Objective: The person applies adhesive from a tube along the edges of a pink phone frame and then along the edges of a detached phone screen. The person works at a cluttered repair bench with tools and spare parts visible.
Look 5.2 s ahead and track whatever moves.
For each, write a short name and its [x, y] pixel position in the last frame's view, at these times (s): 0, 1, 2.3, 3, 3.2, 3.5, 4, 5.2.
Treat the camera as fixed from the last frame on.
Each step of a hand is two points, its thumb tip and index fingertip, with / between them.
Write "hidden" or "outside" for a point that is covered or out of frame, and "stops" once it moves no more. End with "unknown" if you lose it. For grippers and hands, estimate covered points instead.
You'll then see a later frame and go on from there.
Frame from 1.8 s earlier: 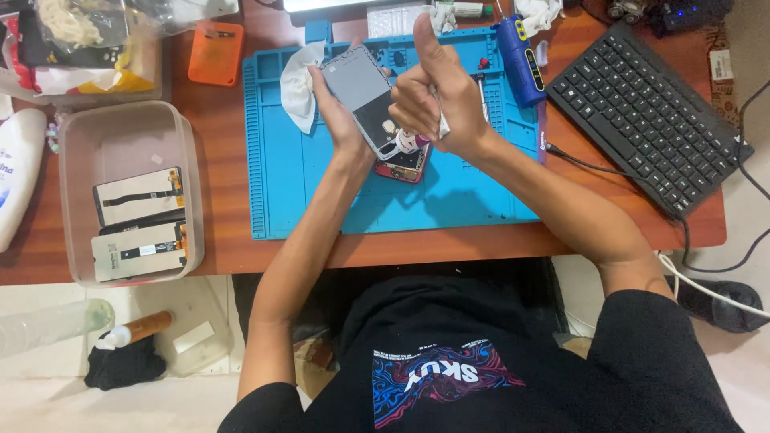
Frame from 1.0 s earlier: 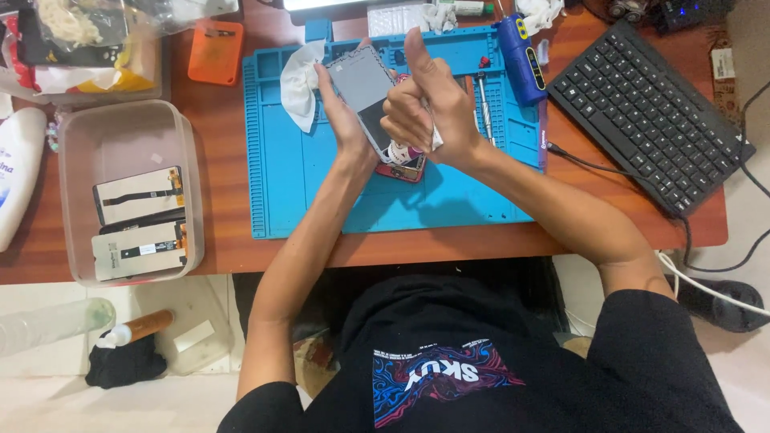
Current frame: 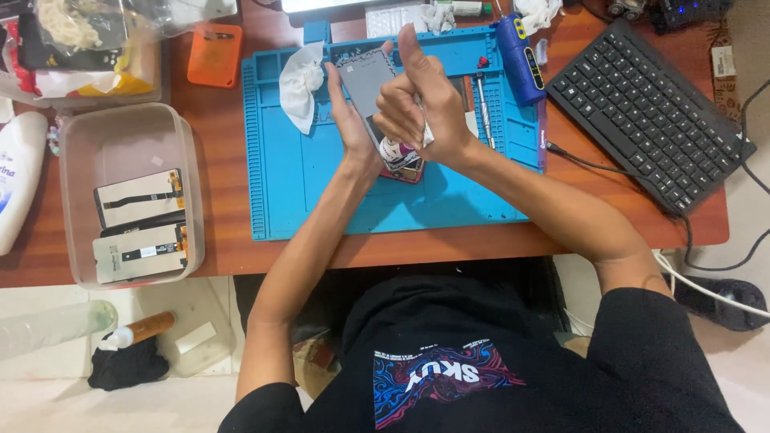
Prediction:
grey phone screen panel: [377, 106] [395, 116] [413, 131] [423, 137] [424, 138] [428, 139] [429, 141] [424, 137]
white and purple glue tube: [407, 142] [409, 135] [416, 124] [425, 110] [428, 107] [432, 101] [437, 90] [494, 22]
left hand: [327, 67]/[377, 66] [346, 77]/[351, 60] [372, 74]/[431, 87] [383, 79]/[449, 83] [385, 78]/[449, 81] [390, 80]/[451, 108] [395, 79]/[457, 115] [386, 71]/[455, 63]
right hand: [407, 39]/[425, 127] [414, 36]/[428, 121] [429, 21]/[435, 110] [446, 9]/[444, 98] [449, 5]/[449, 94] outside/[456, 84] outside/[463, 71] outside/[525, 5]

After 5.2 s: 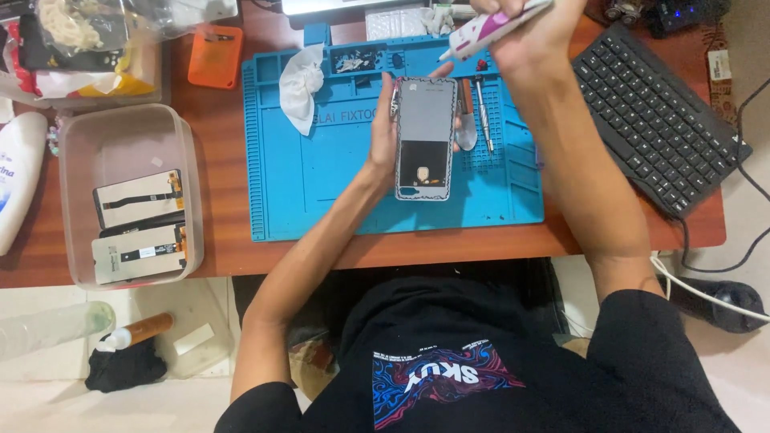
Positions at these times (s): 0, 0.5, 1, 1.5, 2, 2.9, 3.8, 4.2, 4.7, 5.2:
grey phone screen panel: [425, 138] [346, 95] [354, 102] [342, 111] stops
white and purple glue tube: [493, 25] [477, 47] [457, 73] [395, 73] [322, 51] [305, 51] [318, 56] [343, 65] [377, 70] [375, 73]
left hand: [387, 73]/[455, 65] [296, 40]/[329, 46] [352, 47]/[348, 66] [388, 84]/[409, 79] [322, 36]/[327, 26] [335, 89]/[301, 14] [337, 60]/[320, 16] [357, 49]/[357, 34] [396, 70]/[396, 65] [396, 72]/[394, 64]

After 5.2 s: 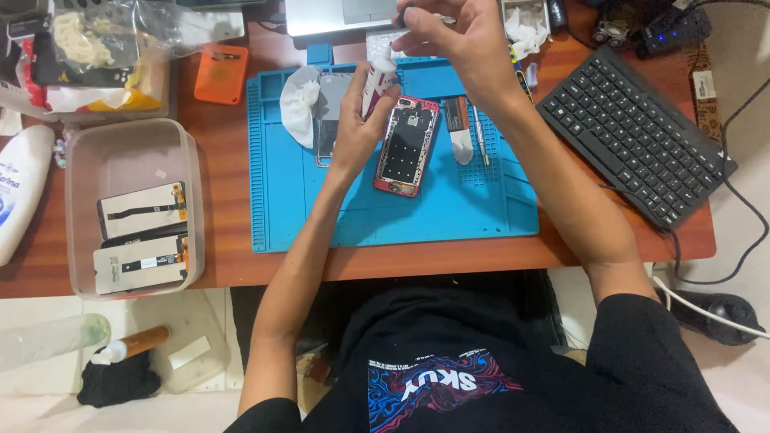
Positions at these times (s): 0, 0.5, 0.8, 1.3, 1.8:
white and purple glue tube: [377, 89] [379, 91] [381, 93] [350, 85] [347, 81]
small black glue cap: [401, 20] [401, 26] [400, 31] [395, 50] hidden
left hand: [396, 88]/[395, 81] [398, 89]/[399, 79] [399, 91]/[404, 85] [378, 83]/[384, 79] [380, 82]/[382, 82]
right hand: [411, 19]/[405, 4] [410, 22]/[407, 7] [407, 29]/[402, 10] [395, 43]/[403, 38] [377, 68]/[388, 65]

